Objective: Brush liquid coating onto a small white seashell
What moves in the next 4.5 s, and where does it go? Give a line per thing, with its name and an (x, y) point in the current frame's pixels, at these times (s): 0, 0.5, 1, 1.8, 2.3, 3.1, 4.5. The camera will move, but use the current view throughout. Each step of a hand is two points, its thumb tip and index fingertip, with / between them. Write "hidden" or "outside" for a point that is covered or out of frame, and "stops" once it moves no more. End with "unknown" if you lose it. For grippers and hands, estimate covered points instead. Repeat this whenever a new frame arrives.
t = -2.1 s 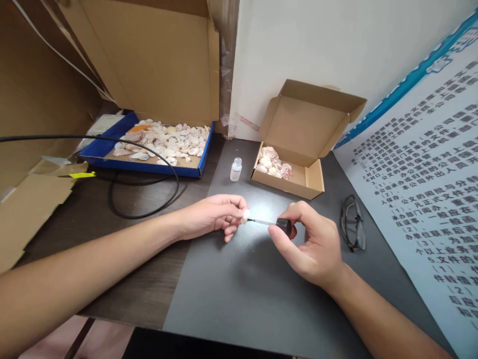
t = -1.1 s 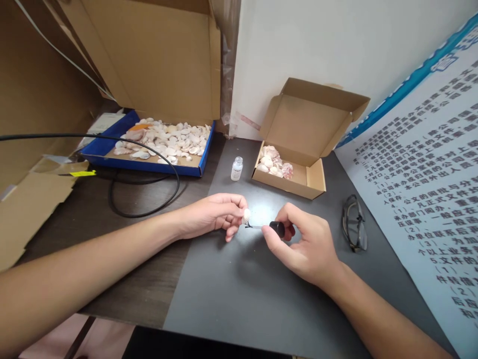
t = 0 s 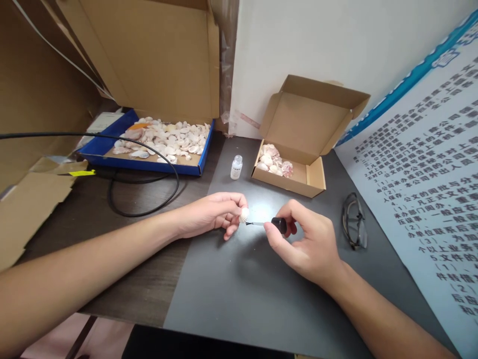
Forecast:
black-capped applicator brush: (273, 224) (278, 223) (272, 217) (281, 217) (271, 218) (276, 212) (276, 215)
right hand: (271, 223)/(285, 233) (271, 222)/(282, 228) (268, 219)/(283, 227) (274, 216)/(284, 222) (268, 220)/(279, 225) (270, 215)/(280, 219) (270, 217)/(284, 224)

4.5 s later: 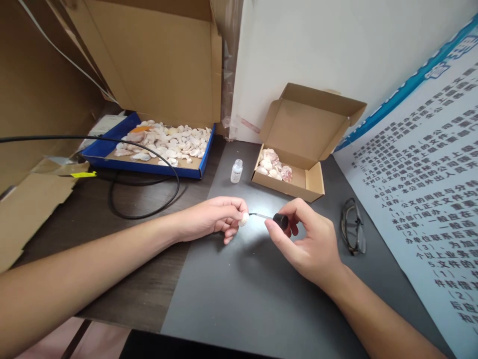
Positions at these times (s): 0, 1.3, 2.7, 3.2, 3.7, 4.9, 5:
black-capped applicator brush: (276, 219) (271, 225) (276, 216) (277, 224) (276, 223) (276, 231) (272, 226)

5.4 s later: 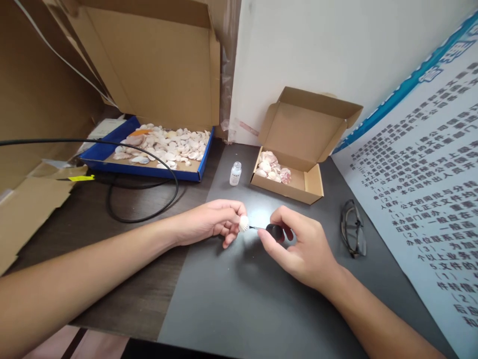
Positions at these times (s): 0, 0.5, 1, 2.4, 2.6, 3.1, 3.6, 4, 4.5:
black-capped applicator brush: (270, 230) (274, 237) (267, 231) (282, 225) (268, 229) (272, 226) (276, 228) (278, 231) (268, 221)
right hand: (265, 230)/(279, 239) (266, 234)/(279, 243) (262, 233)/(271, 238) (269, 227)/(276, 231) (265, 229)/(275, 235) (265, 228)/(273, 230) (268, 228)/(274, 230) (268, 227)/(274, 232) (264, 226)/(272, 228)

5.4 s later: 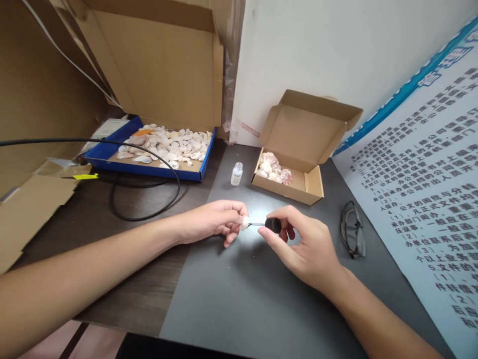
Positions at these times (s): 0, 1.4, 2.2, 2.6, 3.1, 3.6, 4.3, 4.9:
black-capped applicator brush: (268, 224) (273, 221) (281, 230) (279, 231) (268, 224) (285, 224) (276, 223) (269, 220)
right hand: (266, 227)/(273, 229) (268, 225)/(271, 223) (268, 231)/(271, 225) (268, 232)/(270, 226) (263, 231)/(267, 229) (275, 225)/(277, 217) (270, 224)/(271, 220) (265, 223)/(270, 223)

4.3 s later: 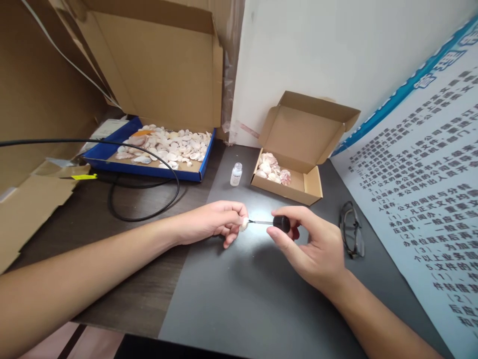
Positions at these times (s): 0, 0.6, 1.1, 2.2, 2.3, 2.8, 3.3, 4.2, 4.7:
small white seashell: (244, 222) (243, 223) (244, 220) (244, 221) (243, 223) (244, 221) (249, 194) (254, 197) (253, 196)
black-capped applicator brush: (276, 223) (268, 220) (280, 223) (272, 220) (268, 220) (277, 215) (265, 195) (280, 190) (279, 189)
left hand: (246, 224)/(243, 225) (246, 225)/(243, 226) (245, 225)/(244, 225) (245, 226)/(242, 226) (245, 226)/(243, 225) (247, 225)/(245, 224) (250, 193)/(247, 197) (254, 197)/(255, 200) (255, 199)/(256, 201)
right hand: (269, 224)/(270, 220) (264, 223)/(269, 223) (272, 224)/(274, 220) (265, 224)/(267, 216) (263, 224)/(265, 219) (271, 216)/(276, 220) (272, 169)/(275, 190) (291, 182)/(282, 192) (287, 185)/(276, 186)

